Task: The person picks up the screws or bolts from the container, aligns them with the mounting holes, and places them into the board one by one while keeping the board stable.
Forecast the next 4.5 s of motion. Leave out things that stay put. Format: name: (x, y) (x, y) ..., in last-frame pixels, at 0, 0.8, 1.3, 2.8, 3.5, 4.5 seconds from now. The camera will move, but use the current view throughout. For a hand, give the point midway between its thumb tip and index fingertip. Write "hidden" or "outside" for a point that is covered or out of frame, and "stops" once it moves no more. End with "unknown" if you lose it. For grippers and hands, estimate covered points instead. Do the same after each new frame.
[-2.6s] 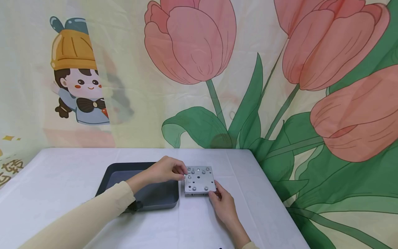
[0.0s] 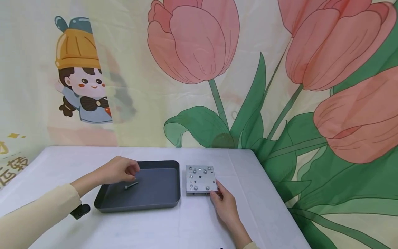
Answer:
long metal bolt: (131, 185) (132, 185) (133, 185) (165, 165) (193, 167) (200, 173)
left hand: (136, 177) (127, 189) (126, 188) (163, 163) (193, 164) (201, 170)

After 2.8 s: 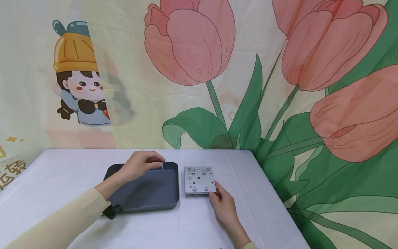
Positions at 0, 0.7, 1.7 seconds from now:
long metal bolt: (163, 166) (191, 168) (198, 174)
left hand: (162, 164) (192, 165) (199, 171)

